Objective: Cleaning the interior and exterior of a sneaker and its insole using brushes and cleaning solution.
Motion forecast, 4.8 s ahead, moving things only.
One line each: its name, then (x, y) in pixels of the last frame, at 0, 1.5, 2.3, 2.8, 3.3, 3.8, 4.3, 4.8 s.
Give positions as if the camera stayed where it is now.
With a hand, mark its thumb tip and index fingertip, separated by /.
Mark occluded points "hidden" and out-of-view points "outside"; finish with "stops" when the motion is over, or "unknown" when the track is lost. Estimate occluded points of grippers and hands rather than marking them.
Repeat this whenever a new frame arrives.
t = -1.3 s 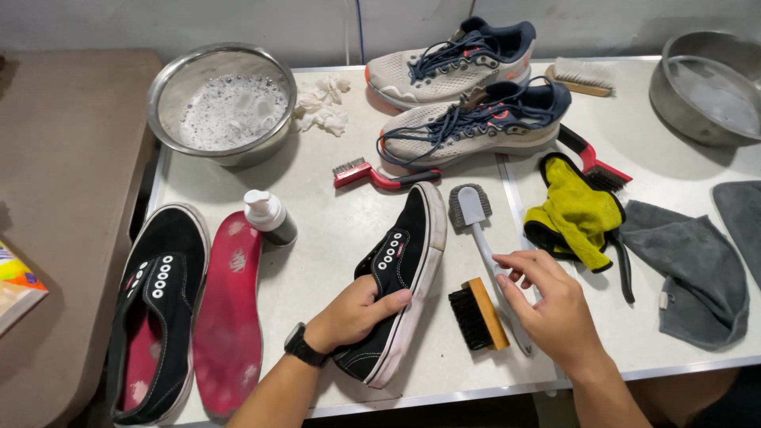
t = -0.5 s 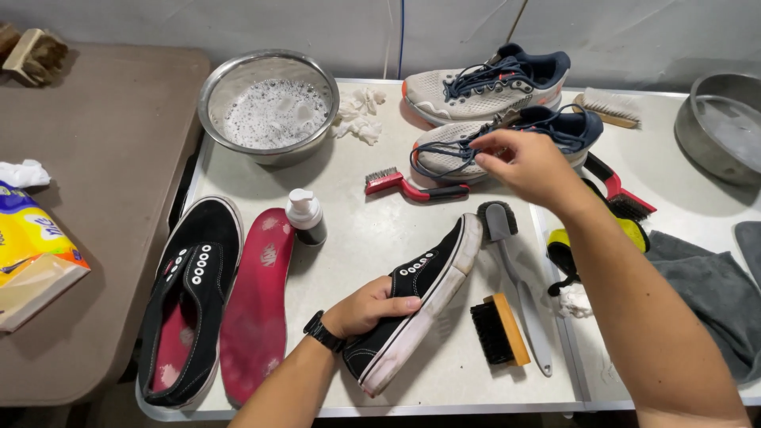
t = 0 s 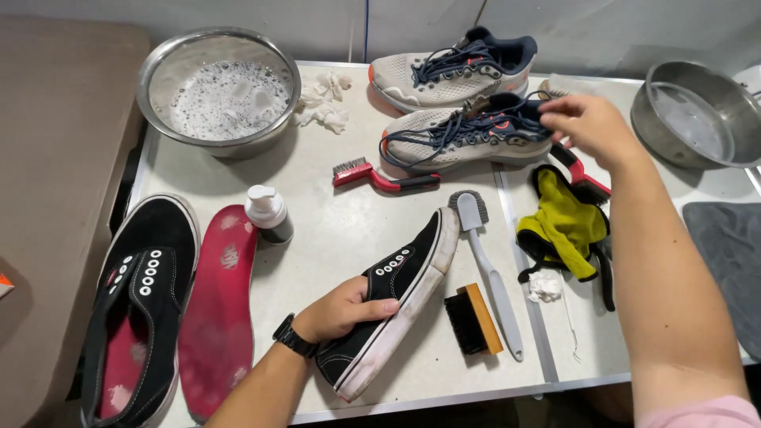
black canvas sneaker with white sole: (395, 300) (376, 308) (388, 298) stops
black foam cleaner bottle with white pump: (270, 215) (456, 192) (494, 292) (492, 293) (516, 265) (502, 259) (511, 296) (470, 334)
left hand: (395, 305)/(406, 310) (389, 299)/(399, 299) (400, 290)/(392, 309) (397, 290)/(388, 307) (395, 289)/(389, 308) (394, 298)/(391, 310) (391, 302)/(398, 303) (390, 304)/(409, 299)
right hand: (545, 121)/(539, 114) (454, 217)/(466, 148) (479, 271)/(454, 229) (479, 271)/(451, 235) (516, 242)/(475, 202) (489, 241)/(454, 218) (496, 282)/(465, 251) (451, 327)/(436, 296)

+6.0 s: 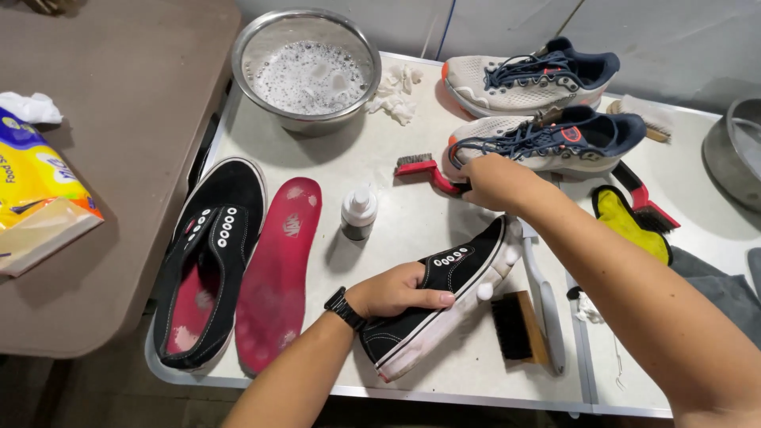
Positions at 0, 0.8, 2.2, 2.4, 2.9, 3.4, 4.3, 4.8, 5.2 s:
black canvas sneaker with white sole: (442, 295) (447, 297) (454, 296) (451, 299) (457, 300) (450, 298) (453, 326) (445, 324) (453, 314)
red brush with black grip: (440, 178) (570, 233) (524, 314) (558, 272) (523, 310) (544, 284) (515, 334) (539, 303) (524, 339)
left hand: (466, 294)/(442, 306) (455, 301)/(457, 307) (452, 281)/(455, 301) (454, 282)/(457, 300) (458, 284)/(454, 307) (451, 269)/(452, 294) (452, 325)/(465, 327) (431, 322)/(446, 297) (442, 301)/(462, 297)
right hand: (467, 195)/(464, 180) (573, 206)/(598, 226) (534, 289)/(550, 313) (580, 249)/(583, 284) (541, 290)/(549, 314) (555, 264)/(576, 295) (510, 309)/(549, 325) (541, 273)/(576, 298) (517, 332)/(554, 340)

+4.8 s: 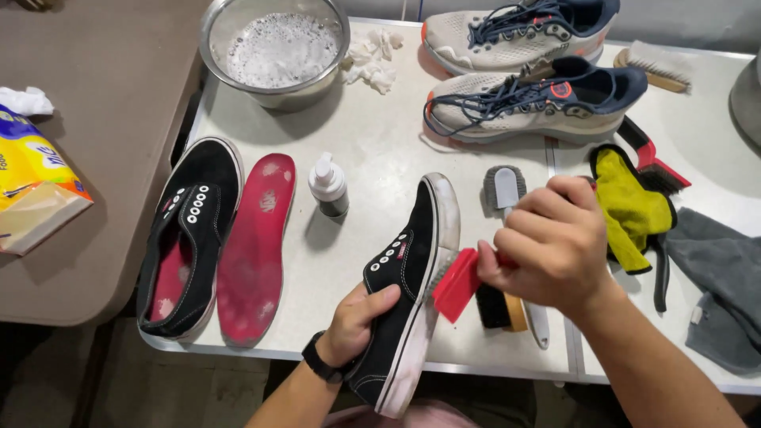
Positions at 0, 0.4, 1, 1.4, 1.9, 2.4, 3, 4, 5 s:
black canvas sneaker with white sole: (410, 291) (415, 280) (425, 259) (420, 268) (418, 288) (416, 292) (421, 293) (430, 294) (442, 291)
red brush with black grip: (483, 264) (455, 299) (467, 295) (472, 301) (509, 242) (506, 246) (486, 278) (506, 286) (499, 322)
left hand: (393, 289)/(414, 265) (402, 267)/(426, 264) (400, 246)/(434, 228) (392, 271)/(426, 245) (388, 283)/(420, 262) (388, 289)/(416, 266) (403, 272)/(428, 253) (428, 293)/(455, 290) (443, 303)/(450, 314)
right hand: (480, 232)/(520, 257) (440, 290)/(486, 299) (434, 291)/(501, 301) (450, 284)/(510, 292) (497, 204)/(547, 239) (499, 210)/(545, 245) (472, 252)/(520, 275) (505, 253)/(553, 289) (489, 312)/(545, 328)

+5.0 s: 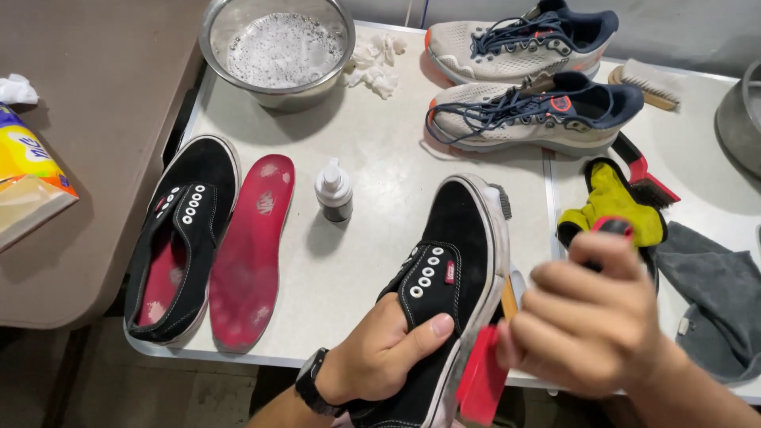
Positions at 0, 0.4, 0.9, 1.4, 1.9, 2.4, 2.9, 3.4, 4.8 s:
black canvas sneaker with white sole: (447, 302) (446, 302) (438, 303) (432, 302) (422, 298) (420, 309) (425, 303) (404, 293) (434, 296)
red brush with black grip: (509, 338) (520, 324) (533, 298) (505, 319) (499, 326) (504, 280) (504, 290) (476, 302) (482, 344)
left hand: (449, 315)/(453, 325) (449, 321)/(450, 332) (441, 325)/(424, 342) (432, 314)/(455, 302) (404, 297)/(430, 276) (415, 290)/(443, 277) (432, 274)/(442, 291) (426, 293)/(424, 308) (444, 310)/(406, 332)
right hand: (500, 328)/(553, 344) (518, 311)/(573, 338) (535, 276)/(580, 307) (492, 305)/(540, 321) (488, 303)/(533, 322) (507, 239)/(543, 275) (500, 252)/(540, 287) (444, 302)/(495, 294) (461, 333)/(509, 350)

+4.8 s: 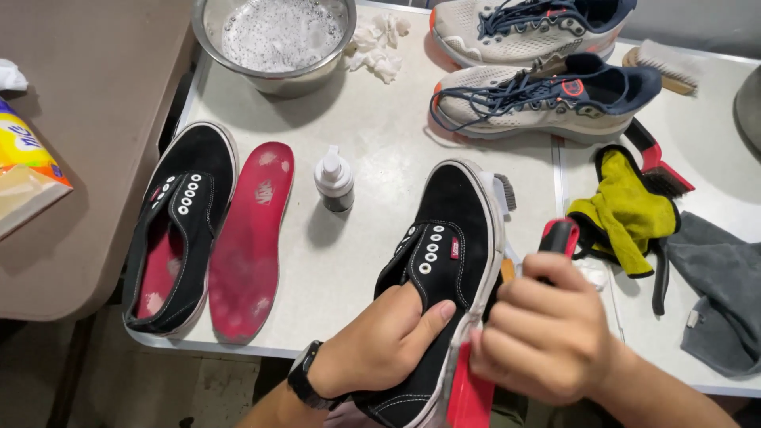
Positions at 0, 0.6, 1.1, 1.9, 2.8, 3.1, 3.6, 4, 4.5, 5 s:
black canvas sneaker with white sole: (439, 291) (431, 306) (418, 293) (420, 296) (422, 297) (425, 291) (422, 292) (417, 288) (421, 282) (425, 282)
red brush with black grip: (490, 345) (503, 325) (486, 327) (497, 307) (488, 329) (495, 314) (497, 298) (494, 314) (485, 342) (473, 341)
left hand: (449, 306)/(410, 328) (447, 338)/(450, 322) (438, 331)/(407, 335) (432, 329)/(426, 326) (434, 338)/(386, 334) (434, 332)/(406, 336) (432, 329)/(410, 333) (429, 325)/(393, 327) (422, 304)/(405, 316) (421, 292)/(431, 288)
right hand: (468, 333)/(519, 351) (488, 294)/(529, 323) (466, 304)/(511, 323) (487, 280)/(522, 306) (476, 299)/(518, 328) (480, 284)/(522, 314) (489, 260)/(525, 301) (476, 276)/(517, 313) (470, 309)/(513, 338) (461, 306)/(501, 338)

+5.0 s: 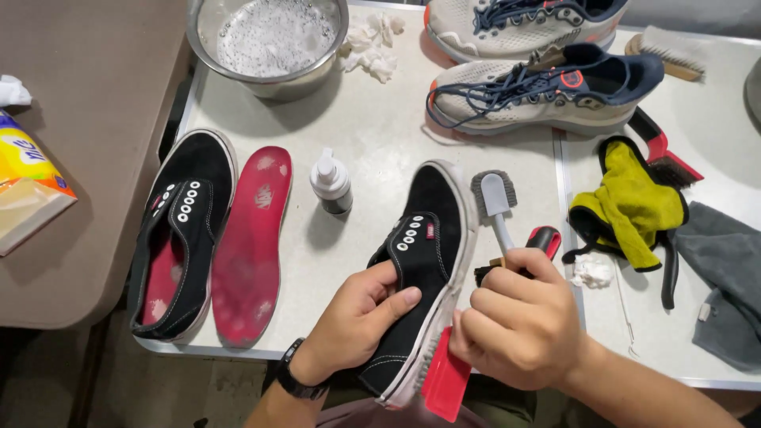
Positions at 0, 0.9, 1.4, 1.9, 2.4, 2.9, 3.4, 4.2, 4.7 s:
black canvas sneaker with white sole: (422, 281) (409, 272) (410, 317) (406, 326) (398, 320) (408, 308) (448, 258) (438, 227) (432, 218)
red brush with black grip: (468, 339) (509, 283) (506, 274) (505, 275) (503, 254) (528, 233) (597, 171) (566, 135) (516, 174)
left hand: (419, 290)/(429, 287) (387, 332)/(402, 298) (388, 320)/(411, 301) (390, 323)/(412, 305) (385, 311)/(409, 294) (394, 292)/(420, 286) (444, 242)/(464, 247) (424, 219)/(448, 222) (422, 200)/(443, 197)
right hand: (455, 304)/(497, 335) (503, 243)/(536, 282) (502, 241)/(538, 272) (483, 242)/(523, 266) (489, 209)/(524, 247) (521, 183)/(558, 227) (592, 122)/(625, 168) (554, 96)/(590, 127) (501, 141)/(536, 171)

